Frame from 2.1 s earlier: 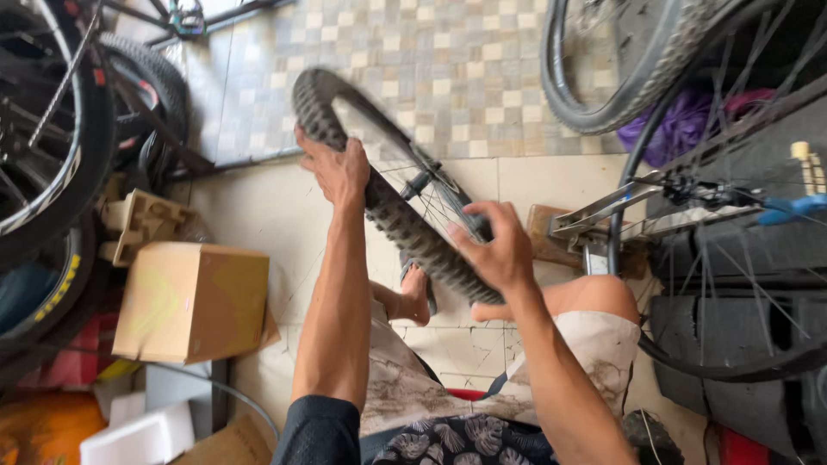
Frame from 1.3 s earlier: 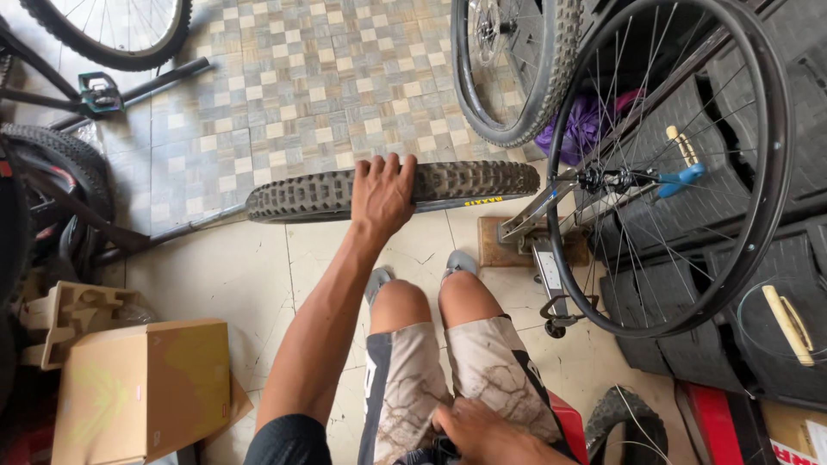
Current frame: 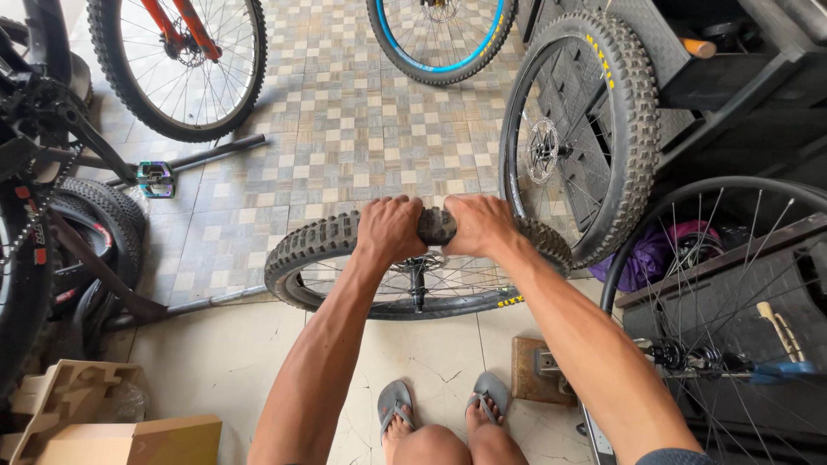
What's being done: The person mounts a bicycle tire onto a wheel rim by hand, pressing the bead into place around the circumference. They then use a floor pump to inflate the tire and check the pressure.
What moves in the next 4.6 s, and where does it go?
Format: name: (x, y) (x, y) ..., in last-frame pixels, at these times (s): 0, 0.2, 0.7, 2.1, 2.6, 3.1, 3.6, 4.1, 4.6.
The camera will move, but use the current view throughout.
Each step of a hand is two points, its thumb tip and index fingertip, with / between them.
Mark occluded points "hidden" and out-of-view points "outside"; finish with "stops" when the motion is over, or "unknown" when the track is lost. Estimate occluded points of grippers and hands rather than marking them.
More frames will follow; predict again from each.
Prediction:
bicycle wheel with knobby black tire: (419, 262) (410, 274) (385, 284) (375, 281) (352, 284) (338, 287) (333, 295) (386, 328) (343, 388)
left hand: (414, 243)/(410, 219) (389, 263)/(387, 235) (404, 274)/(396, 236) (356, 283)/(346, 250) (352, 307)/(342, 246) (362, 275)/(360, 250) (373, 298)/(385, 274) (410, 361)/(429, 331) (308, 358)/(235, 352)
right hand: (449, 245)/(455, 224) (441, 279)/(441, 227) (421, 277)/(429, 239) (431, 288)/(438, 238) (410, 277)/(414, 248) (384, 279)/(392, 253) (431, 453)/(442, 371) outside outside

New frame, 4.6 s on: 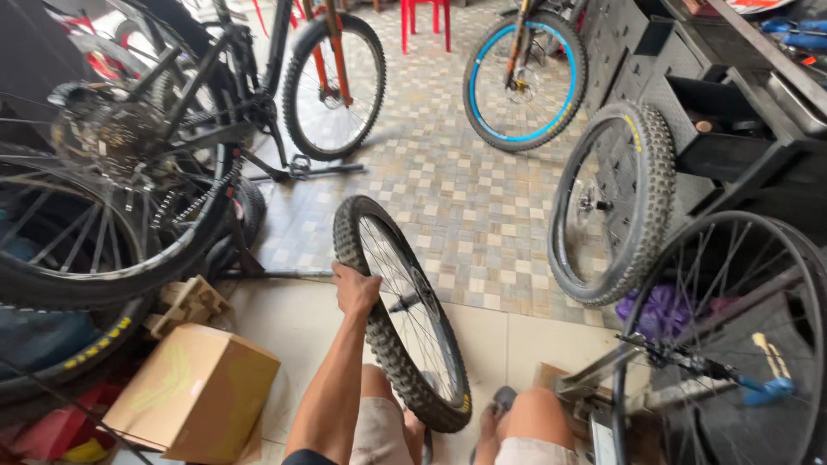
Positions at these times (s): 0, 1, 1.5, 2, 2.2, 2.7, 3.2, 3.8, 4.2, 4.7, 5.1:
bicycle wheel with knobby black tire: (402, 310) (433, 320) (427, 312) (444, 307) (442, 305) (438, 295) (439, 289) (441, 299) (446, 283) (446, 262) (458, 275)
black tire lever: hidden (461, 286) (443, 271) (432, 272) (429, 274) (430, 278) (428, 271) (428, 272) (447, 239) (466, 218) (483, 226)
left hand: (383, 280)/(335, 266) (417, 281)/(389, 266) (409, 275)/(382, 264) (414, 285)/(397, 271) (412, 284)/(398, 269) (412, 282)/(405, 267) (411, 281)/(408, 265) (413, 283)/(396, 272) (425, 280)/(403, 268) (436, 275)/(413, 257) (457, 285)/(430, 266)
right hand: (499, 456)/(507, 417) (457, 290)/(458, 281) (438, 272)/(439, 264) (425, 275)/(427, 266) (422, 277)/(425, 266) (421, 279)/(426, 267) (420, 277)/(425, 263) (418, 273)/(423, 264) (439, 239)/(446, 237) (458, 217)/(464, 218) (474, 221)/(478, 221)

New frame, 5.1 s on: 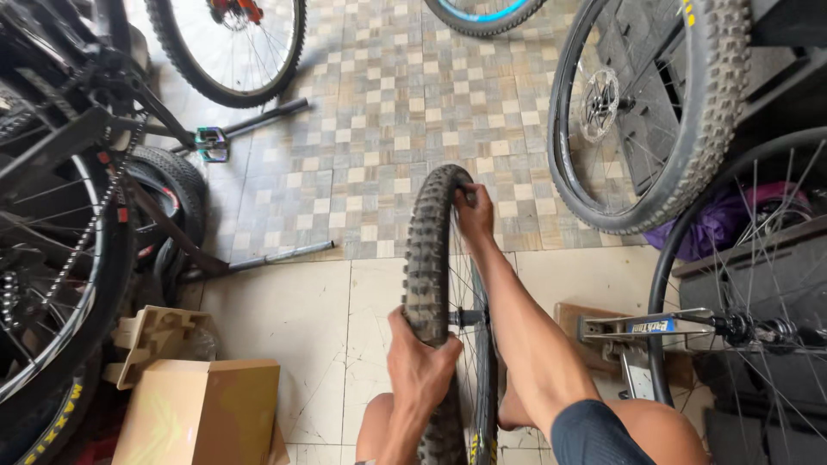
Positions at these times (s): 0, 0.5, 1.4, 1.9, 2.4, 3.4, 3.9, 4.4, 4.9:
bicycle wheel with knobby black tire: (448, 318) (448, 359) (429, 324) (427, 327) (433, 333) (452, 342) (450, 295) (446, 282) (424, 299)
black tire lever: (468, 195) (431, 294) (392, 299) (390, 281) (393, 275) hidden hidden hidden hidden
left hand: (450, 338)/(409, 310) outside/(410, 444) (379, 263)/(358, 267) (379, 257)/(356, 268) (362, 255)/(346, 257) (403, 353)/(402, 303) (435, 296)/(422, 265) (429, 276)/(418, 255) (410, 322)/(391, 258)
right hand: (455, 192)/(460, 188) (415, 284)/(421, 270) (378, 302)/(385, 288) (379, 286)/(390, 277) (384, 274)/(393, 264) (495, 390)/(495, 316) (466, 292)/(463, 258) (460, 285)/(456, 238) (469, 297)/(466, 255)

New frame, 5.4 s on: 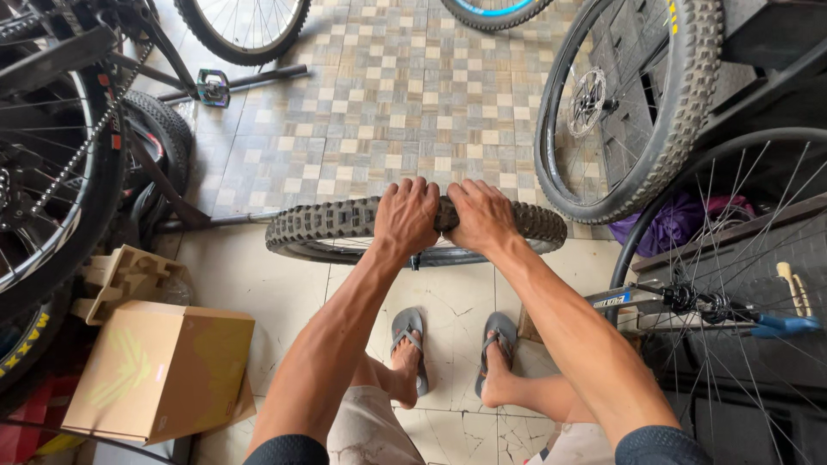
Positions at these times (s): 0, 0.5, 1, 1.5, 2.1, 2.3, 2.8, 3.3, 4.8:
bicycle wheel with knobby black tire: (416, 232) (411, 238) (411, 239) (387, 255) (386, 249) (401, 255) (383, 252) (380, 237) (469, 254)
left hand: (427, 221)/(425, 199) (408, 236)/(403, 205) (409, 238)/(395, 206) (371, 273)/(361, 236) (361, 252)/(368, 220) (350, 248)/(371, 218) (300, 227)/(290, 205) (337, 196)/(299, 208) (497, 267)/(507, 252)
right hand: (450, 229)/(453, 201) (453, 248)/(455, 199) (457, 243)/(468, 209) (492, 277)/(501, 238) (468, 313)/(488, 287) (461, 351)/(485, 326) (409, 387)/(427, 360) (414, 420)/(429, 376) (524, 335)/(539, 305)

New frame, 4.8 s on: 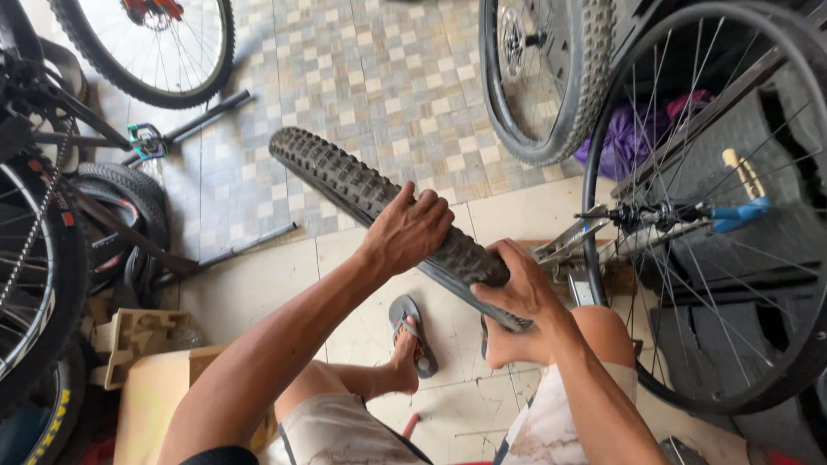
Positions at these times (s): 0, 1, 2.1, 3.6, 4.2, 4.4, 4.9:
bicycle wheel with knobby black tire: (398, 226) (377, 211) (315, 195) (384, 225) (386, 223) (382, 233) (354, 254)
left hand: (428, 231)/(433, 214) (378, 203)/(377, 177) (320, 177)/(307, 161) (376, 207)/(358, 173) (370, 199)/(357, 178) (368, 221)/(348, 189) (258, 281)/(230, 250)
right hand: (473, 288)/(484, 255) (431, 227)/(443, 186) (366, 187)/(370, 158) (395, 203)/(393, 166) (397, 197)/(393, 170) (388, 215)/(378, 182) (479, 262)/(473, 186)

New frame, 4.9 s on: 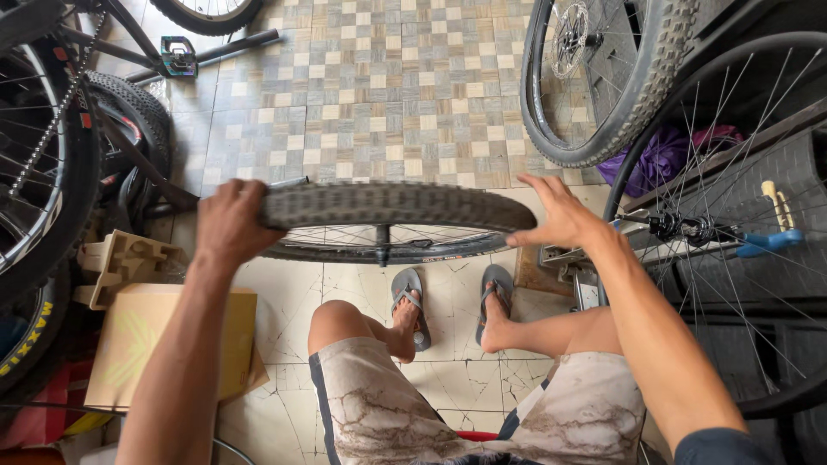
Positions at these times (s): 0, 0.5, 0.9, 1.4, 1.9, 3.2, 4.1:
bicycle wheel with knobby black tire: (382, 222) (313, 207) (385, 214) (395, 231) (410, 239) (397, 236) (397, 233)
black tire lever: hidden hidden hidden hidden hidden (362, 211) (365, 192)
left hand: (284, 230)/(260, 193) (276, 187)/(212, 148) (457, 329)/(407, 299) (410, 183)/(375, 177) (439, 287)/(378, 256) (347, 176)/(326, 185) (339, 156)/(313, 178)
right hand: (509, 251)/(516, 176) (414, 241)/(430, 205) (370, 183)/(408, 141) (408, 262)/(412, 223) (433, 279)/(421, 232) (351, 217)/(355, 209) (354, 194)/(361, 187)

